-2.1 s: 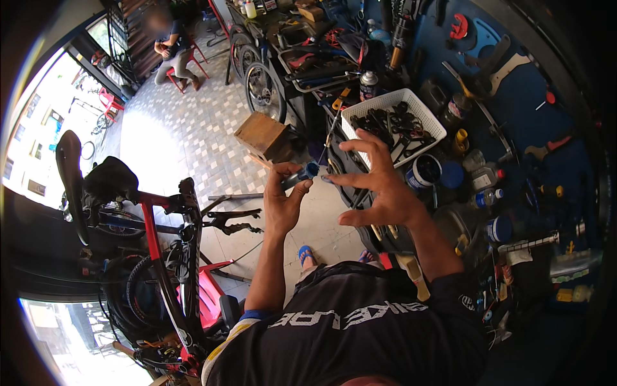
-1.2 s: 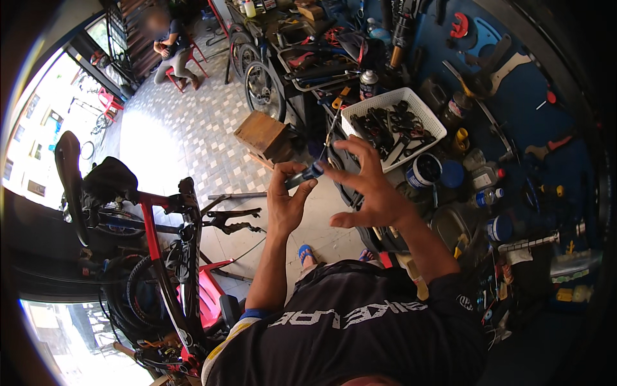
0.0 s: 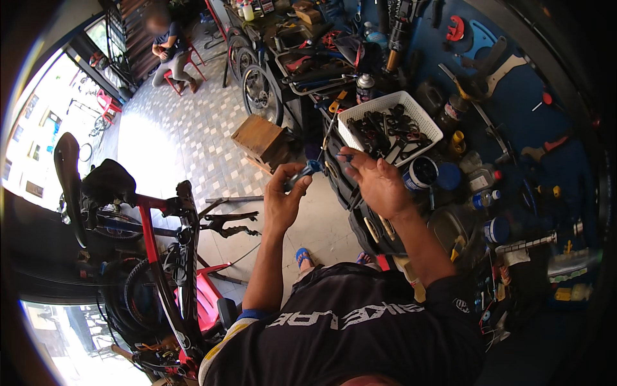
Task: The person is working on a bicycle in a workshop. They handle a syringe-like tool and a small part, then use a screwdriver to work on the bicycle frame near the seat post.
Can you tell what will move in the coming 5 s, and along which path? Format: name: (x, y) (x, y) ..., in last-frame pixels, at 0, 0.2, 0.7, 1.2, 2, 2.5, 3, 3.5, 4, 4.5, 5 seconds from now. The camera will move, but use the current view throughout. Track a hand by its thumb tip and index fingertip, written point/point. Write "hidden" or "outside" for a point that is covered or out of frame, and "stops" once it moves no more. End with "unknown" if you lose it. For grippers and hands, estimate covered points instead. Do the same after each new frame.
small metal tube with blue greased end: (304, 173) (315, 171) (314, 181) (311, 175) (313, 178) (315, 174) (315, 171) (313, 171) (314, 180) (290, 167) (303, 166)
left hand: (311, 176)/(303, 169) (314, 177)/(315, 174) (303, 179)/(320, 181) (301, 176)/(316, 183) (302, 176)/(316, 187) (312, 178)/(318, 181) (313, 175)/(319, 178) (313, 177)/(315, 177) (320, 185)/(314, 175) (286, 169)/(301, 168) (304, 172)/(304, 166)
right hand: (384, 158)/(343, 153) (384, 160)/(339, 154) (328, 223)/(314, 173) (356, 208)/(336, 162) (332, 217)/(329, 174) (386, 157)/(338, 147) (380, 173)/(330, 148) (364, 188)/(329, 167) (331, 209)/(343, 173) (418, 157)/(430, 129) (409, 192)/(424, 166)

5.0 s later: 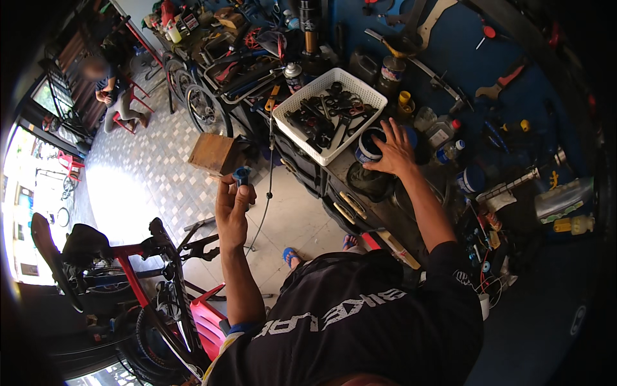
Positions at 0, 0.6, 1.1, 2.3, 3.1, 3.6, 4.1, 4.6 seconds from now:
small metal tube with blue greased end: (241, 179) (246, 183) (255, 184) (250, 187) (246, 185) stops
left hand: (242, 184)/(242, 178) (249, 188)/(247, 184) (261, 193)/(255, 184) (260, 190)/(248, 179) (250, 192)/(248, 181) (251, 191)/(244, 183) (249, 194)/(242, 183) (255, 191)/(247, 181)
right hand: (367, 168)/(376, 138) (369, 168)/(378, 141) (367, 151)/(369, 128) (273, 221)/(270, 179) (293, 233)/(256, 179) (271, 238)/(254, 184) (290, 233)/(276, 184) (283, 251)/(255, 181)

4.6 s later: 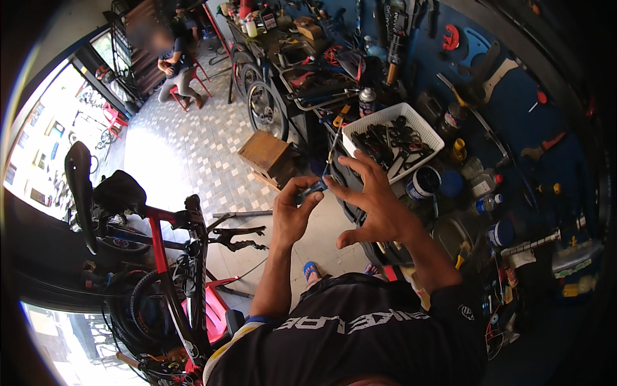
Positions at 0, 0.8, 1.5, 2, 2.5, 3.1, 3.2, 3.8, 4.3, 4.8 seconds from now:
small metal tube with blue greased end: (311, 190) (305, 199) (308, 189) (282, 181) (270, 185) (270, 185) (269, 183) (271, 186) stops
left hand: (321, 193)/(315, 183) (297, 196)/(309, 198) (302, 192)/(312, 195) (287, 188)/(283, 180) (277, 192)/(265, 182) (278, 192)/(264, 181) (279, 193)/(265, 182) (280, 194)/(267, 184) (281, 197)/(268, 186) (276, 196)/(265, 186)
right hand: (337, 253)/(328, 184) (417, 203)/(430, 178) (420, 202)/(432, 178) (386, 185)/(401, 150) (296, 230)/(277, 181) (288, 224)/(275, 178) (288, 224)/(275, 180) (289, 221)/(285, 183) (289, 227)/(285, 186) (289, 229)/(284, 188)

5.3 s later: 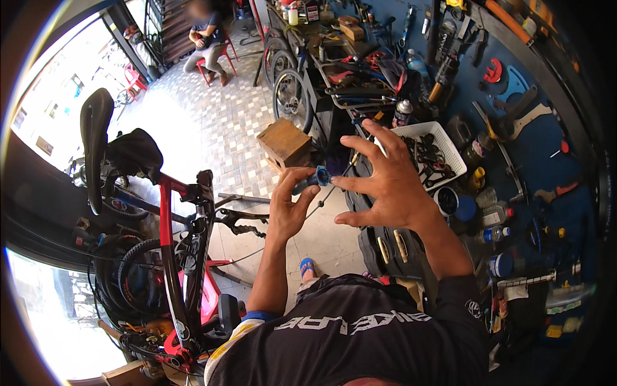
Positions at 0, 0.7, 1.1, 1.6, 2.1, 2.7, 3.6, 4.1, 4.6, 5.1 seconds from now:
small metal tube with blue greased end: (313, 179) (318, 176) (323, 178) (324, 178) (323, 175) (310, 167) (347, 203) (344, 201) (351, 197) (359, 192)
left hand: (318, 187)/(312, 173) (314, 184)/(320, 177) (317, 185)/(328, 181) (318, 184)/(324, 177) (322, 182)/(321, 172) (321, 172)/(311, 162) (354, 207)/(348, 201) (352, 205)/(346, 199) (357, 203)/(354, 195) (364, 200)/(362, 185)
right hand: (340, 221)/(342, 181) (349, 229)/(339, 171) (348, 239)/(330, 179) (355, 227)/(346, 178) (347, 231)/(338, 173) (363, 231)/(363, 186) (437, 225)/(448, 198) (447, 203)/(449, 201) (451, 203)/(450, 190) (395, 209)/(385, 189)

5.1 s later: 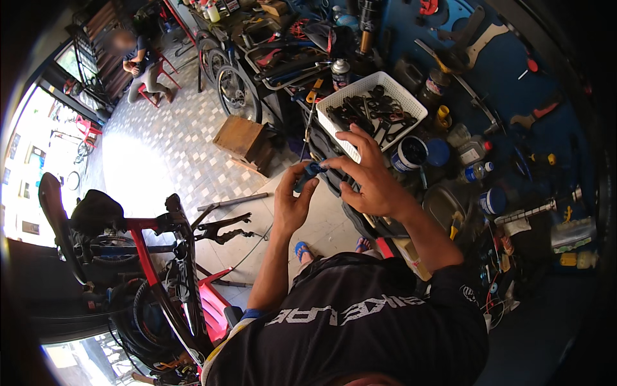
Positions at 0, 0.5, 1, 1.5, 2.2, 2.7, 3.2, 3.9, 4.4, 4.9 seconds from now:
small metal tube with blue greased end: (308, 175) (302, 176) (294, 177) (298, 177) (297, 175) (292, 175) (297, 174) (292, 170) (287, 167) (285, 169)
left hand: (315, 181)/(309, 166) (308, 182)/(301, 167) (301, 183)/(293, 170) (303, 184)/(297, 167) (299, 183)/(296, 166) (298, 182)/(291, 168) (304, 184)/(294, 173) (296, 178)/(286, 163) (291, 176)/(284, 161) (289, 177)/(279, 164)
right hand: (349, 183)/(329, 166) (327, 180)/(321, 165) (344, 176)/(332, 167) (337, 190)/(316, 172) (331, 189)/(313, 174) (342, 191)/(321, 170) (336, 187)/(308, 167) (317, 203)/(305, 171) (316, 201)/(304, 167) (315, 206)/(303, 173)

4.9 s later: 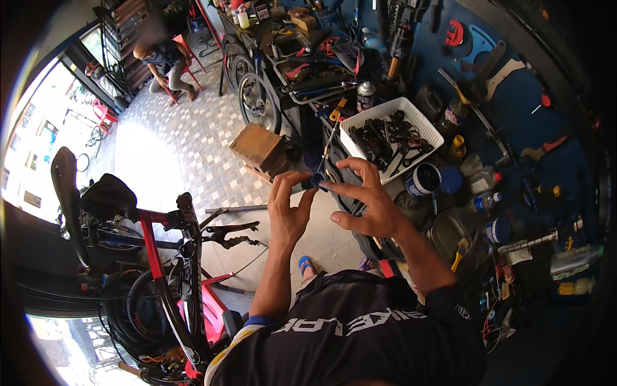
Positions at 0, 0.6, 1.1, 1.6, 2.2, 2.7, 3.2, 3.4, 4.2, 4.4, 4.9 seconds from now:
small metal tube with blue greased end: (310, 181) (311, 181) (310, 181) (309, 183) (300, 183) (295, 188) (273, 196) (262, 202) (262, 203) (256, 199) (273, 191)
left hand: (312, 190)/(306, 176) (311, 190)/(305, 176) (310, 190)/(304, 175) (306, 191)/(304, 177) (303, 191)/(296, 177) (300, 193)/(290, 179) (283, 198)/(266, 194) (272, 203)/(255, 200) (273, 203)/(257, 199) (271, 199)/(258, 186) (284, 192)/(280, 179)
right hand: (336, 220)/(328, 187) (334, 209)/(329, 176) (348, 213)/(332, 184) (334, 212)/(322, 180) (342, 211)/(332, 186) (330, 214)/(318, 178) (320, 208)/(314, 152) (305, 211)/(295, 157) (287, 216)/(277, 161) (295, 210)/(286, 157) (312, 206)/(309, 153)

